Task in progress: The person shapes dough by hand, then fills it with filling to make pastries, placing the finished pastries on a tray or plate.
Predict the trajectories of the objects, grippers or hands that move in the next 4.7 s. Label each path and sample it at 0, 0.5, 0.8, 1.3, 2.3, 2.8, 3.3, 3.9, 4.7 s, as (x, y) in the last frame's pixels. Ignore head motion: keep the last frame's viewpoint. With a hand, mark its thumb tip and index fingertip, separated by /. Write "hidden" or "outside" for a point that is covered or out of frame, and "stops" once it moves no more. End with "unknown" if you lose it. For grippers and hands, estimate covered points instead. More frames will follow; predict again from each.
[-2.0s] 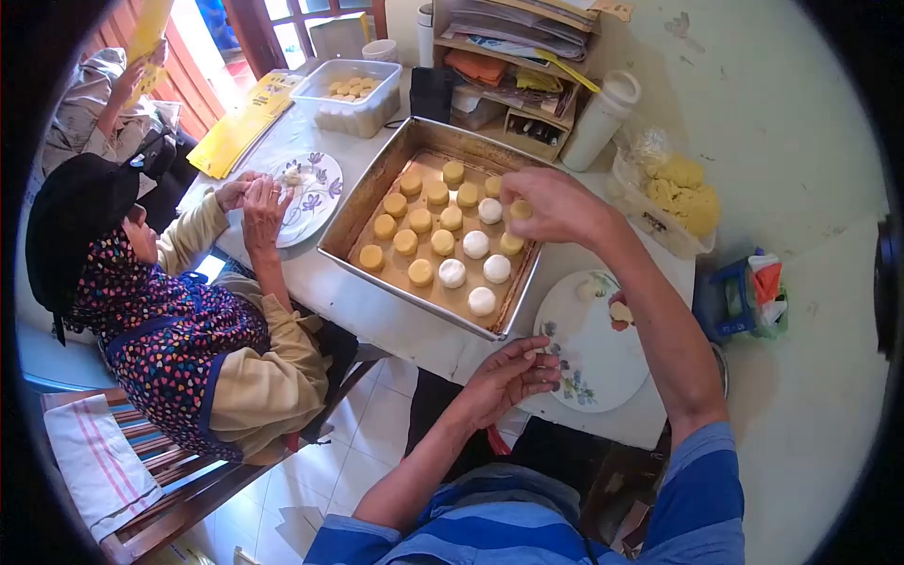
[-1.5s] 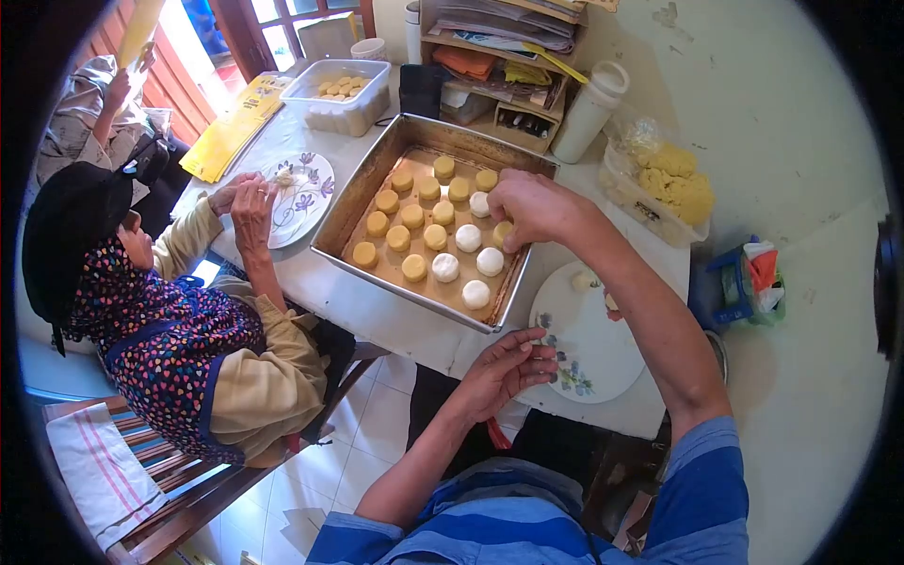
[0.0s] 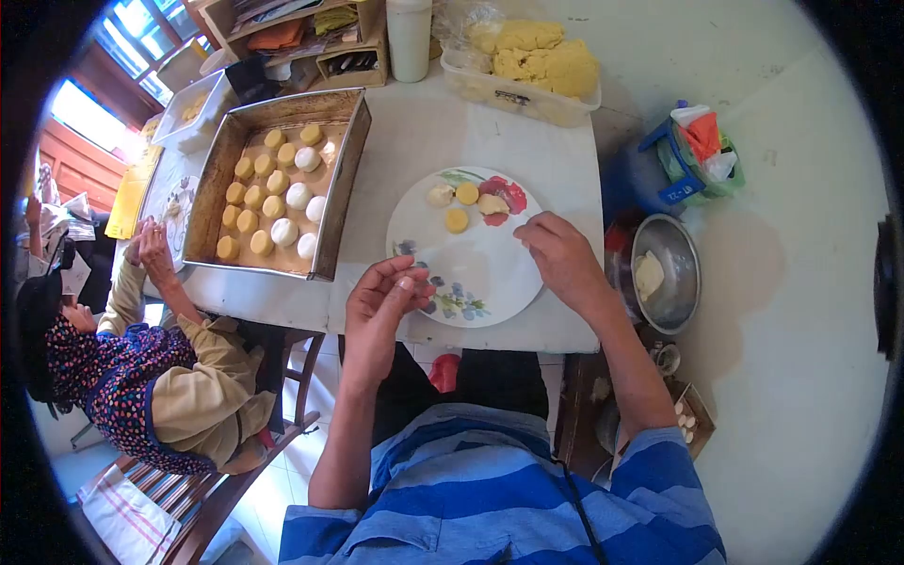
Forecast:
left hand: (408, 275)/(413, 261) (475, 302)/(458, 267) (479, 298)/(465, 260) (475, 290)/(473, 255) unknown
right hand: (528, 250)/(520, 235) (498, 277)/(488, 251) (503, 284)/(477, 263) (503, 282)/(476, 255) (499, 297)/(482, 263) (491, 283)/(477, 251) (498, 293)/(488, 259) (491, 302)/(485, 268) (498, 285)/(487, 251)

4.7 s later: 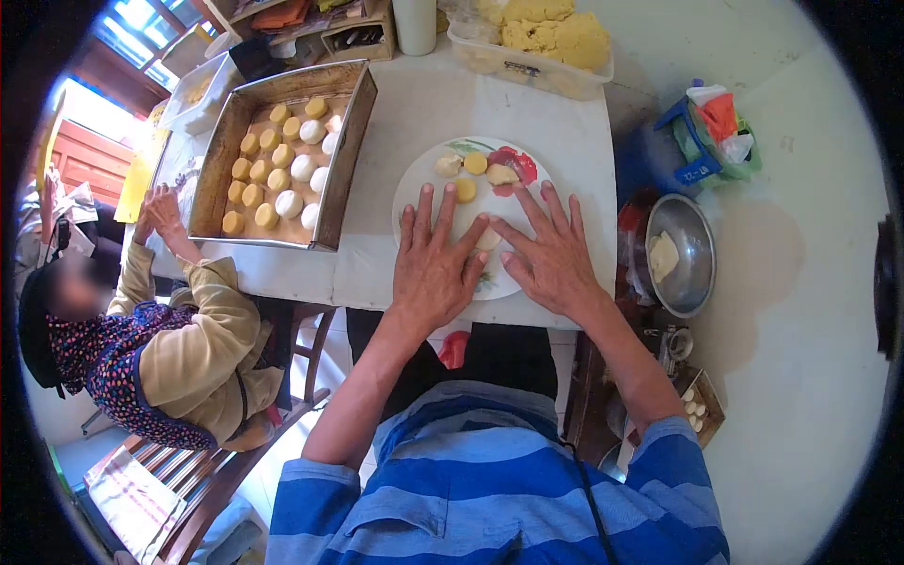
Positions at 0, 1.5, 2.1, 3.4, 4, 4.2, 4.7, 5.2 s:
small pinch of dough: hidden hidden hidden hidden (533, 202) (518, 206) (499, 220) hidden
left hand: (482, 251)/(484, 217) (476, 270)/(472, 232) (484, 258)/(479, 220) (507, 185)/(515, 164) (500, 202)/(504, 173) (505, 233)/(499, 199) (470, 238)/(464, 211) (468, 264)/(469, 237)
right hand: (505, 257)/(494, 221) (500, 275)/(493, 243) (509, 253)/(497, 223) (520, 184)/(515, 164) (536, 208)/(531, 198) (526, 207)/(513, 200) (503, 228)/(501, 220) (505, 248)/(488, 229)

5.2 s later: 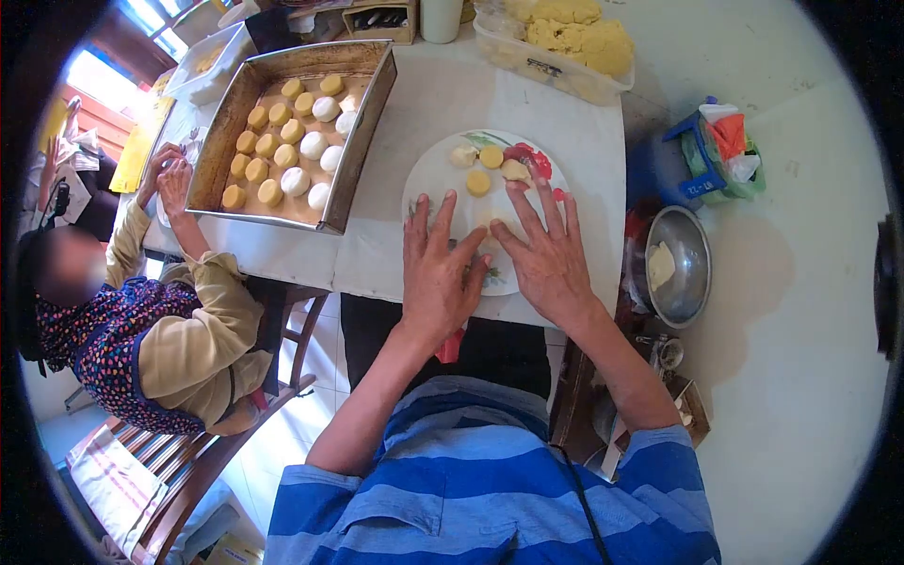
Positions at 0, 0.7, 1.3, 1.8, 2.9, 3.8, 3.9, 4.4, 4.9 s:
left hand: (479, 259)/(483, 231) (494, 259)/(494, 224) (473, 255)/(473, 207) (480, 267)/(491, 223) (483, 256)/(491, 212) (485, 265)/(493, 222) (485, 261)/(492, 219) (479, 253)/(484, 208) (500, 271)/(505, 231)
right hand: (518, 245)/(501, 225) (523, 254)/(503, 227) (519, 255)/(497, 226) (514, 264)/(501, 233) (512, 257)/(504, 225) (509, 267)/(507, 230) (510, 263)/(506, 225) (512, 254)/(504, 220) (525, 262)/(516, 233)

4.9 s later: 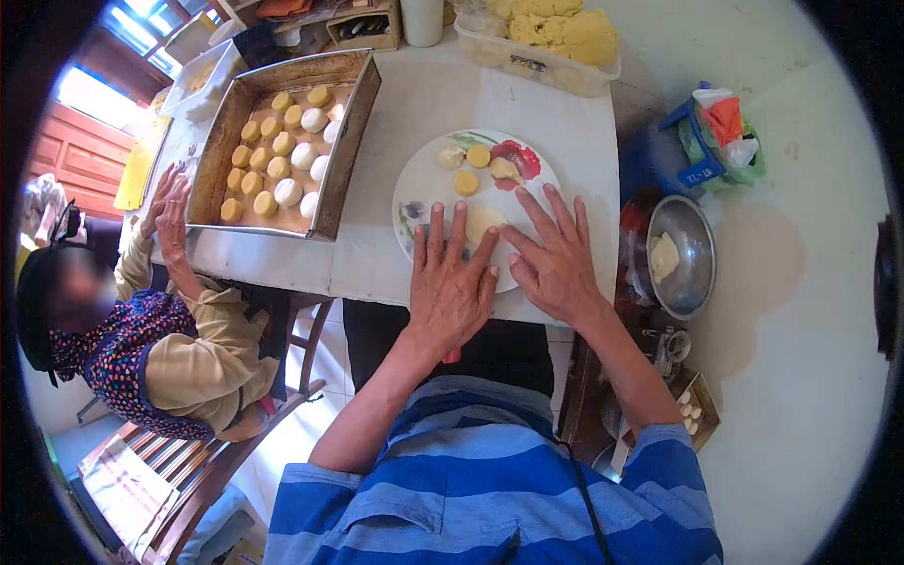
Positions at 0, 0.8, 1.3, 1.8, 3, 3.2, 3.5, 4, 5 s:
yellow filling disc: (466, 182) (466, 182) (466, 182) (496, 206) (487, 225) stops
left hand: (490, 269)/(494, 230) (485, 276)/(483, 238) (424, 224)/(399, 186) (423, 227)/(402, 193) (490, 255)/(471, 213) (495, 255)/(472, 213) (494, 256)/(478, 214) (454, 225)/(445, 197) (465, 222)/(466, 208)
right hand: (516, 259)/(506, 231) (511, 263)/(505, 233) (472, 195)/(483, 167) (497, 215)/(494, 182) (492, 243)/(495, 213) (490, 241)/(494, 213) (492, 241)/(495, 213) (497, 225)/(499, 205) (483, 207)/(486, 204)

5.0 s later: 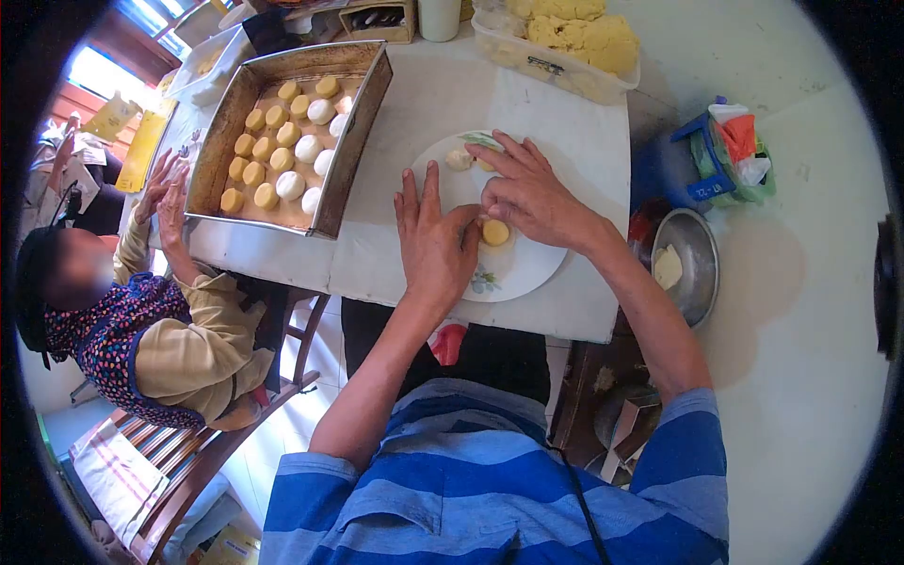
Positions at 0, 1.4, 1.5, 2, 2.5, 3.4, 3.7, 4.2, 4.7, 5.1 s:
left hand: (472, 226)/(473, 211) (470, 234)/(474, 221) (472, 237)/(475, 226) (478, 243)/(476, 230) (475, 245)/(468, 239) (501, 246)/(478, 203) (500, 244)/(479, 202) (499, 248)/(480, 201) (491, 247)/(475, 200) (488, 246)/(477, 202)
right hand: (491, 212)/(494, 208) (507, 243)/(495, 228) (503, 243)/(490, 228) (506, 247)/(492, 232) (502, 231)/(500, 197) (512, 219)/(500, 209) (519, 255)/(503, 224) (516, 232)/(511, 215) (518, 260)/(508, 222) (520, 261)/(504, 228)

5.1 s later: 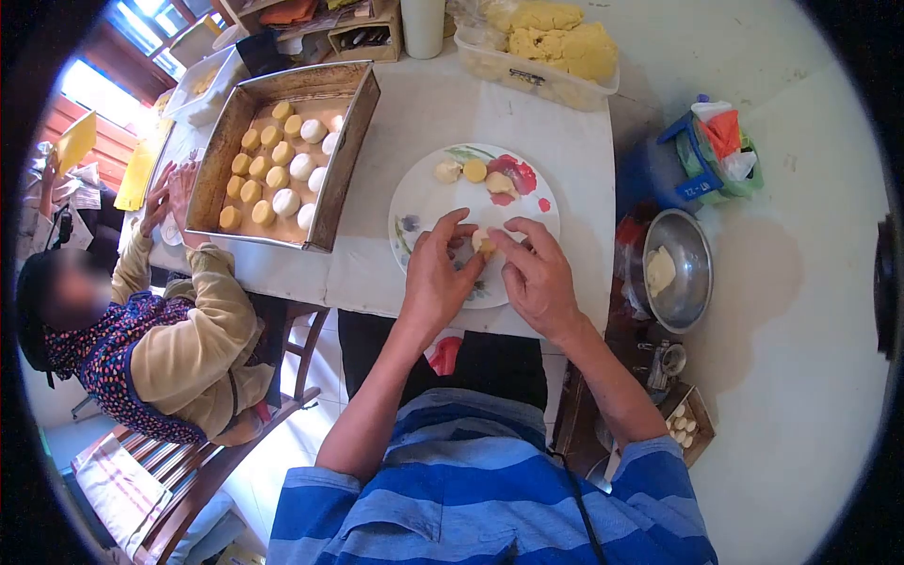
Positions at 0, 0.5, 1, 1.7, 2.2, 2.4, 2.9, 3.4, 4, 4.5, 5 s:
left hand: (477, 255)/(465, 213) (475, 248)/(472, 222) (485, 258)/(463, 210) (479, 258)/(461, 207) (472, 245)/(473, 230) (469, 244)/(473, 230) (467, 251)/(472, 233) (481, 246)/(473, 230) (467, 237)/(462, 216) (469, 245)/(466, 215) (471, 256)/(470, 227)
right hand: (509, 268)/(491, 236) (504, 256)/(496, 215) (504, 261)/(491, 235) (505, 260)/(497, 235) (482, 271)/(491, 263) (479, 270)/(488, 264) (485, 250)/(500, 233) (491, 269)/(491, 238) (497, 258)/(499, 221) (480, 238)/(480, 210) (497, 257)/(491, 226)

